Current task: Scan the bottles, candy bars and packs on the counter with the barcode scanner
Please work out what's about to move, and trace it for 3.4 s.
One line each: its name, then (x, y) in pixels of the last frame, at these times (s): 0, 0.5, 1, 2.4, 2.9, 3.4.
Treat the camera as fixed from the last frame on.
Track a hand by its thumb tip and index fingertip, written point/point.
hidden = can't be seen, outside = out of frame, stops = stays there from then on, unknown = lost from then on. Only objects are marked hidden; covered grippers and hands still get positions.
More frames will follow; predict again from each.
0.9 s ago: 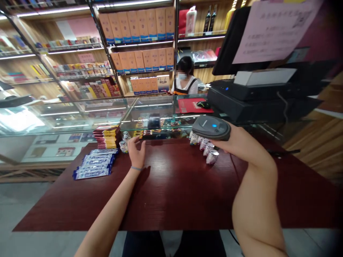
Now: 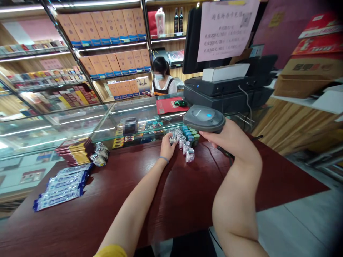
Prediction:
gray barcode scanner: (205, 119) (182, 121) (134, 163) hidden hidden hidden
small silver-capped bottle: (173, 137) (131, 153) (101, 163) (86, 164) (87, 164) (88, 168)
left hand: (175, 143)/(173, 136) (136, 152)/(130, 142) (106, 159)/(111, 151) (95, 168)/(91, 163) (98, 165)/(88, 158) (129, 157)/(123, 145)
right hand: (199, 132)/(199, 125) (178, 133)/(177, 120) (141, 169)/(136, 157) unknown

